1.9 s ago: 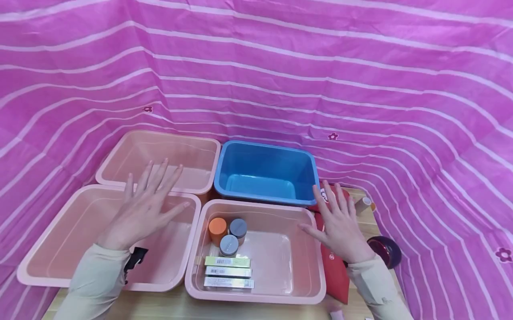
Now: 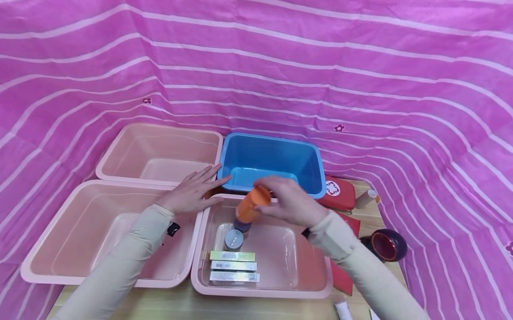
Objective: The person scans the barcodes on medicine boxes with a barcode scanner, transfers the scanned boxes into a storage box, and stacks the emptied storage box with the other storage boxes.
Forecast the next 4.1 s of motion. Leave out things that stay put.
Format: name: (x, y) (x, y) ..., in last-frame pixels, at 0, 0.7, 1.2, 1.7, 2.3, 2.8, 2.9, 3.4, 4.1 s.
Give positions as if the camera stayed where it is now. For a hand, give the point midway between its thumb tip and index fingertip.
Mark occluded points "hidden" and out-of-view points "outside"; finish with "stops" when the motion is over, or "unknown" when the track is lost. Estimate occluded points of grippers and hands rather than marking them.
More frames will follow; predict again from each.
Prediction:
orange medicine bottle: (252, 204) (370, 225) (385, 244) (384, 241) (384, 238) (383, 237) (380, 231) (330, 189) (255, 162)
right hand: (250, 200) (371, 215) (391, 236) (387, 236) (389, 234) (387, 232) (384, 226) (331, 183) (249, 156)

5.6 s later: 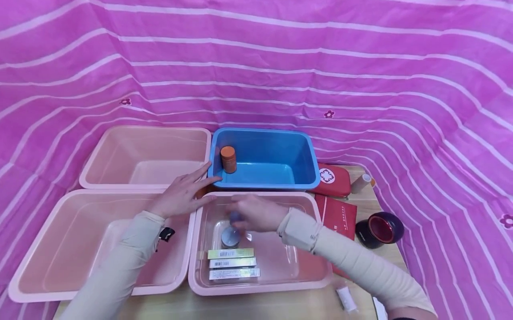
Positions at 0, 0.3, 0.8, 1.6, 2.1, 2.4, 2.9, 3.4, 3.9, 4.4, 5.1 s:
gray-capped medicine bottle: (231, 238) (227, 238) (231, 238) (292, 211) (367, 209) (381, 222) (385, 232) (384, 232) (385, 232) (384, 228) (330, 173)
right hand: (223, 224) (220, 244) (222, 243) (287, 210) (369, 199) (387, 212) (392, 222) (391, 224) (391, 224) (391, 218) (329, 161)

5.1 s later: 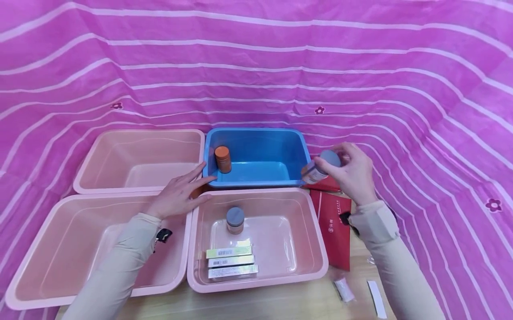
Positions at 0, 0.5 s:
gray-capped medicine bottle: (321, 167) (267, 150)
right hand: (320, 155) (259, 139)

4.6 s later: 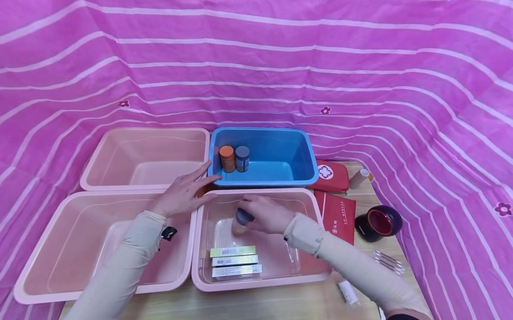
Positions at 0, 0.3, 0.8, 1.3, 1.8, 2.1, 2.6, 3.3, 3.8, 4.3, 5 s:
gray-capped medicine bottle: (242, 220) (264, 205) (335, 193) (365, 211) (369, 219) (368, 218) (351, 191) (274, 154) (258, 152) (257, 158) hidden
right hand: (236, 219) (262, 206) (342, 191) (369, 209) (372, 216) (371, 216) (357, 188) (268, 147) (252, 147) (250, 154) (234, 160)

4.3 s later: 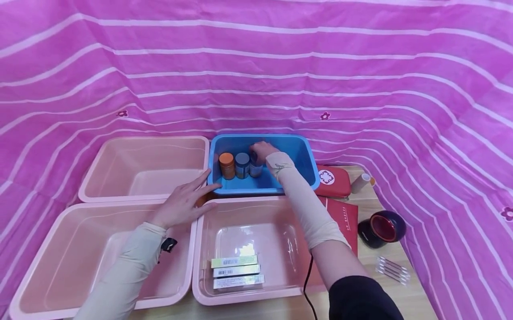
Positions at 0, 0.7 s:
right hand: (250, 160) (234, 167)

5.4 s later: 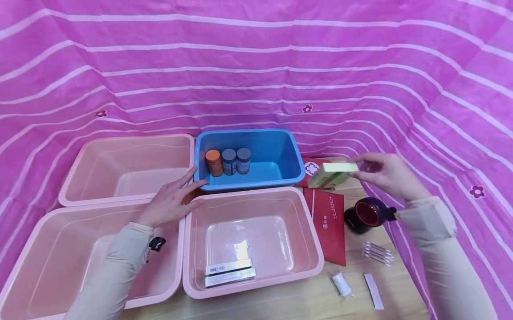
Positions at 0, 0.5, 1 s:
yellow-green medicine box: (333, 174) (274, 155) (260, 161)
right hand: (349, 171) (274, 147) (256, 153)

